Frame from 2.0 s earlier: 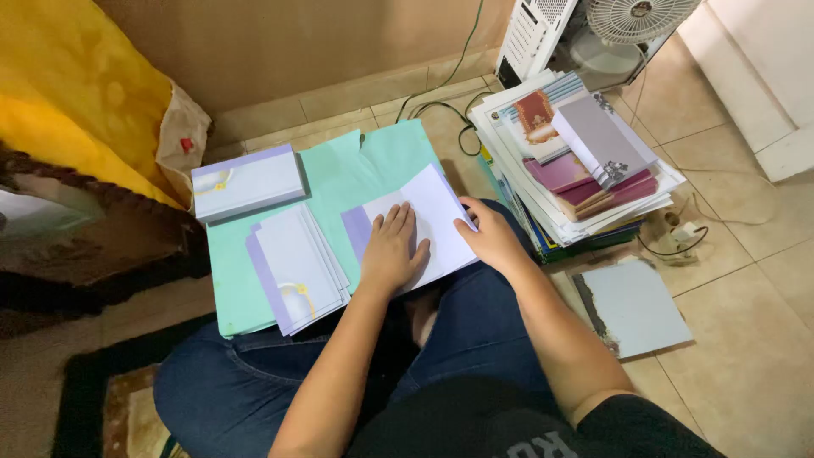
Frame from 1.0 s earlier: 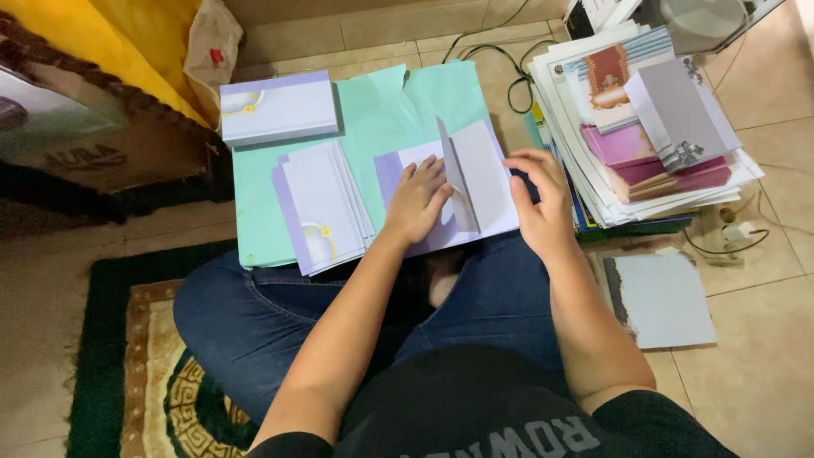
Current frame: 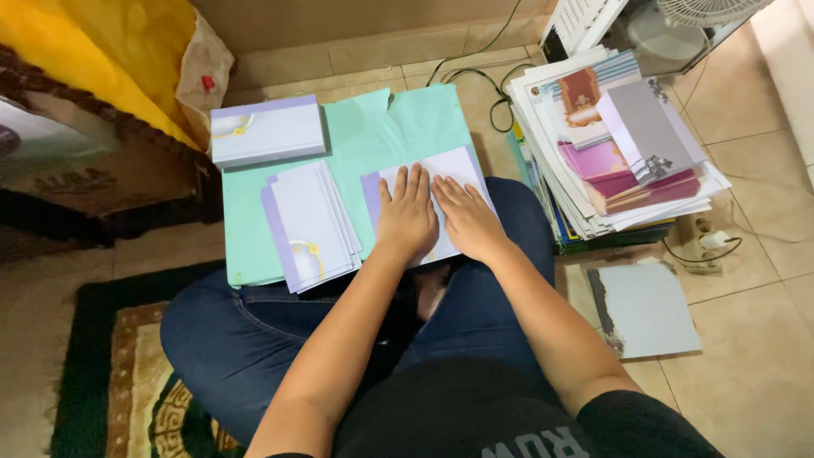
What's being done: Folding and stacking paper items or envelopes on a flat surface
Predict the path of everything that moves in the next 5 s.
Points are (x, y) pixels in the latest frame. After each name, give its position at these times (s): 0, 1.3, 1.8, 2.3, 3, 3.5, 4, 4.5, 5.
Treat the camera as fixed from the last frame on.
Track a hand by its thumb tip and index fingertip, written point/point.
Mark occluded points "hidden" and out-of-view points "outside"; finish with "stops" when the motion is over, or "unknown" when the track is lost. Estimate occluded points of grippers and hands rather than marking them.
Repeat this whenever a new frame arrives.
right hand: (448, 215)/(432, 187) (443, 198)/(429, 169) (458, 240)/(444, 209) (442, 198)/(429, 170) (442, 198)/(429, 171) (444, 202)/(430, 173) (457, 236)/(443, 206) (442, 207)/(425, 178) (442, 196)/(427, 167)

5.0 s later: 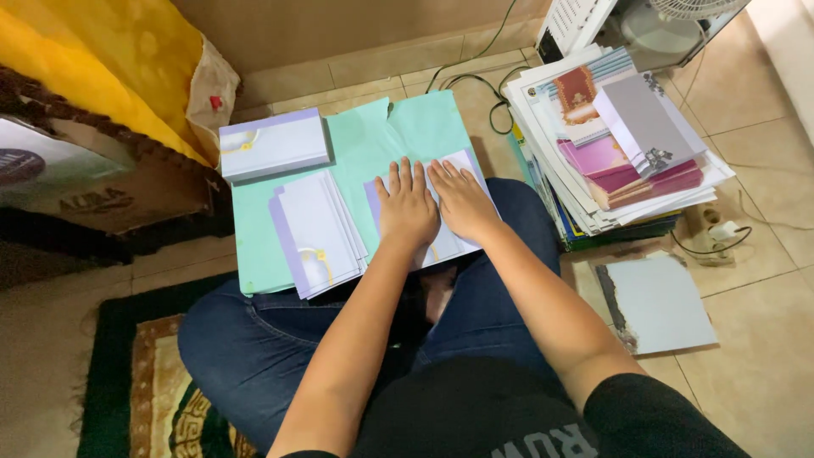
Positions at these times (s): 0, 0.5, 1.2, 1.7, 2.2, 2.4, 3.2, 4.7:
lavender and white invitation card: (411, 216) (412, 215) (416, 213) (319, 221) (315, 233) stops
lavender and white invitation card: hidden hidden hidden (429, 213) (426, 210) (423, 208) (423, 212) (410, 220)
left hand: (427, 192)/(419, 166) (425, 191)/(417, 165) (461, 281)/(453, 224) (343, 267)/(362, 236) (438, 228)/(435, 202) (445, 227)/(440, 197) (420, 201)/(432, 193) (425, 198)/(420, 171)
right hand: (443, 197)/(427, 170) (452, 231)/(437, 203) (444, 182)/(430, 156) (439, 183)/(430, 163) (440, 181)/(433, 174) (449, 197)/(444, 183) (435, 250)/(428, 213) (441, 206)/(430, 179)

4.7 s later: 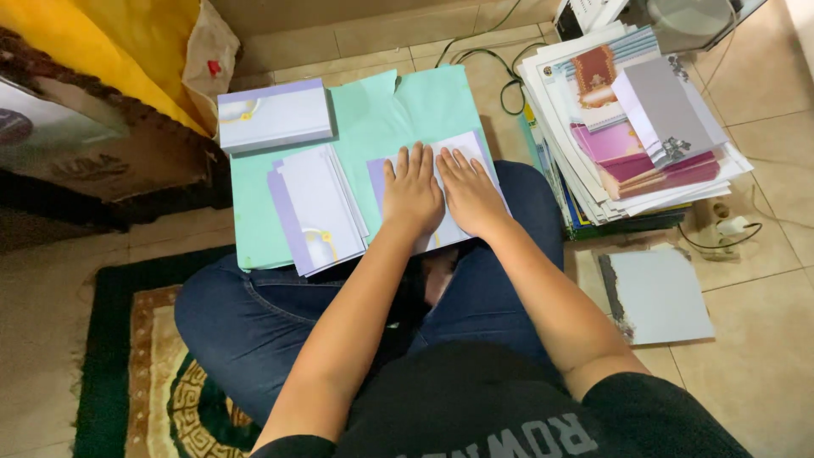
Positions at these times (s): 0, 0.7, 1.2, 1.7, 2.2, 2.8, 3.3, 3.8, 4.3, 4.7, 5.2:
lavender and white invitation card: (415, 202) (415, 201) (415, 200) (415, 199) (415, 201) (415, 200) (413, 206) (312, 207) stops
lavender and white invitation card: hidden hidden hidden hidden hidden hidden hidden (435, 193) (438, 191) (440, 192) (415, 199)
left hand: (432, 180)/(428, 151) (432, 176)/(427, 147) (432, 174)/(427, 145) (435, 176)/(430, 145) (431, 175)/(423, 146) (444, 205)/(437, 174) (442, 268)/(453, 230) (355, 254)/(351, 213) (452, 211)/(446, 177) (436, 186)/(437, 171) (432, 200)/(429, 159)
right hand: (448, 189)/(437, 159) (448, 184)/(434, 154) (447, 181)/(436, 151) (457, 212)/(448, 183) (455, 208)/(439, 181) (445, 178)/(434, 151) (465, 202)/(455, 184) (464, 202)/(457, 184) (480, 211)/(510, 179) (458, 219)/(456, 199) (458, 220)/(439, 205)

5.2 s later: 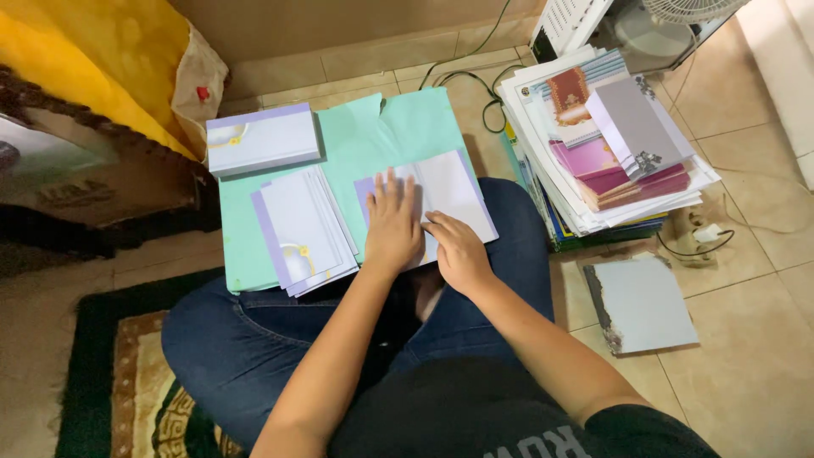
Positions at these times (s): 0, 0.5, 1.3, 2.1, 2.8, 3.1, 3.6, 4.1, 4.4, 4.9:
left hand: (416, 218)/(411, 178) (416, 196)/(416, 170) (416, 190)/(412, 165) (416, 194)/(409, 167) (421, 192)/(418, 167) (417, 197)/(411, 170) (425, 218)/(418, 187) (419, 193)/(407, 165) (429, 232)/(420, 200) (447, 266)/(441, 219)
right hand: (441, 237)/(422, 223) (439, 210)/(420, 182) (437, 207)/(423, 178) (447, 239)/(427, 212) (445, 225)/(431, 196) (433, 201)/(420, 174) (432, 205)/(420, 178) (447, 236)/(433, 207) (423, 187)/(407, 161) (427, 175)/(420, 147)

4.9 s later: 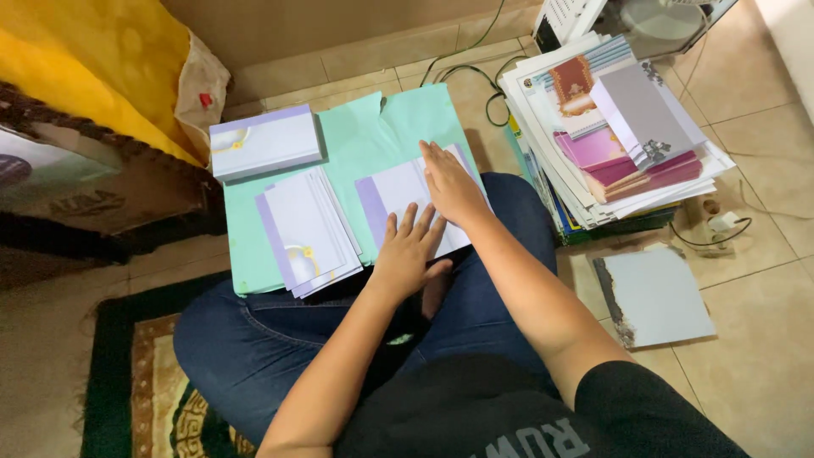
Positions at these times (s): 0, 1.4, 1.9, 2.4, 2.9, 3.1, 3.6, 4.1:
lavender and white invitation card: (404, 211) (306, 233) stops
lavender and white invitation card: hidden (427, 202) (415, 203) (404, 210) (411, 208) (409, 211) (403, 215) (402, 214)
stack of unfolded lavender cards: (452, 156) hidden hidden (413, 188) (439, 179) (443, 170) stops
left hand: (451, 263)/(444, 216) (442, 255)/(451, 213) (441, 235)/(439, 210) (421, 201)/(431, 206) (413, 201)/(421, 204) (403, 209)/(390, 175) (417, 193)/(416, 163) (414, 191)/(405, 163)
right hand: (429, 172)/(421, 144) (481, 205)/(489, 199) (477, 221)/(467, 187) (445, 233)/(422, 210) (436, 244)/(461, 186) (439, 223)/(423, 195) (446, 230)/(424, 205) (440, 210)/(420, 184)

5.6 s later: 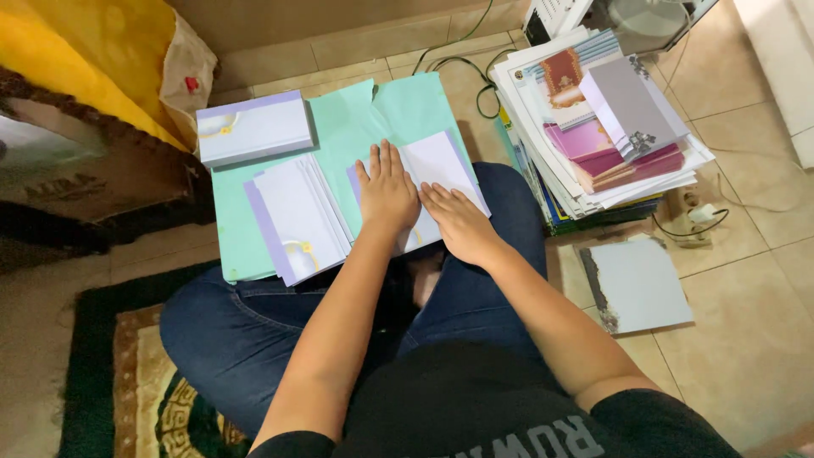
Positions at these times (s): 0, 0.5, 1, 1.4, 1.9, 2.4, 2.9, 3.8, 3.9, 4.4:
lavender and white invitation card: (393, 204) (393, 205) (394, 202) (393, 203) (398, 200) (307, 200) (293, 217) stops
stack of unfolded lavender cards: (439, 163) (439, 163) (439, 163) (439, 163) (439, 163) (439, 163) (407, 191) (388, 168) (386, 170) (392, 163)
left hand: (405, 174)/(395, 149) (406, 188)/(397, 160) (406, 188)/(395, 161) (405, 188)/(395, 161) (435, 228)/(429, 193) (319, 254)/(331, 201) (391, 236)/(376, 200) (412, 237)/(432, 193) stops
right hand: (439, 218)/(419, 194) (421, 178)/(404, 152) (421, 178)/(406, 152) (433, 206)/(418, 179) (424, 159)/(407, 132) (421, 155)/(409, 138) (469, 199)/(479, 183) (459, 184)/(477, 181) (457, 185)/(475, 183) (448, 197)/(480, 182)

